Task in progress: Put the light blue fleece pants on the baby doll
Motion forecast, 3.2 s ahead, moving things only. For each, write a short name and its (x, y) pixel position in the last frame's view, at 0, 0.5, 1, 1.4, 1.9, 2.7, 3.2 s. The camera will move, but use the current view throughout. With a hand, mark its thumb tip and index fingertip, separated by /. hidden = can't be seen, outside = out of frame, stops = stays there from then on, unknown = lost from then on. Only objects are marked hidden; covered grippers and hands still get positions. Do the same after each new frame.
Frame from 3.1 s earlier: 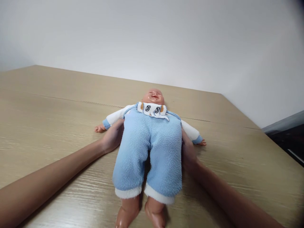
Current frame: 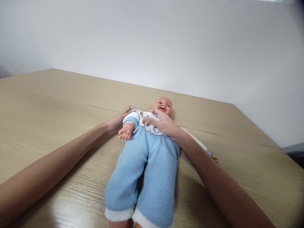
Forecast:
right hand: (143, 118)/(149, 118) (144, 119)/(149, 116) (147, 114)/(153, 115) (152, 119)/(161, 125) (153, 119)/(159, 123) (197, 155)/(202, 143) (176, 130)/(182, 122)

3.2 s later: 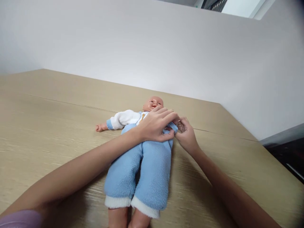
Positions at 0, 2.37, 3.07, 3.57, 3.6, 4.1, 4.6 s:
left hand: (172, 129)/(175, 124) (163, 116)/(166, 115) (160, 114)/(161, 114) (176, 130)/(169, 131) (176, 132)/(168, 132) (170, 130)/(171, 129) (173, 138)/(175, 124)
right hand: (168, 127)/(174, 119) (175, 125)/(168, 127) (191, 138)/(193, 130) (172, 134)/(172, 140) (171, 134)/(171, 140) (181, 142)/(184, 134) (186, 140)/(192, 131)

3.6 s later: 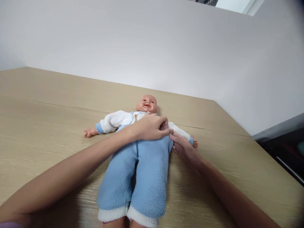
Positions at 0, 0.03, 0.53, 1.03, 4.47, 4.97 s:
left hand: (172, 130)/(165, 131) (172, 132)/(164, 132) (166, 130)/(167, 128) (169, 138)/(171, 123) unknown
right hand: (168, 134)/(168, 140) (168, 134)/(168, 140) (178, 141)/(180, 133) (182, 140)/(188, 130) (139, 132)/(140, 130) (166, 153)/(178, 159)

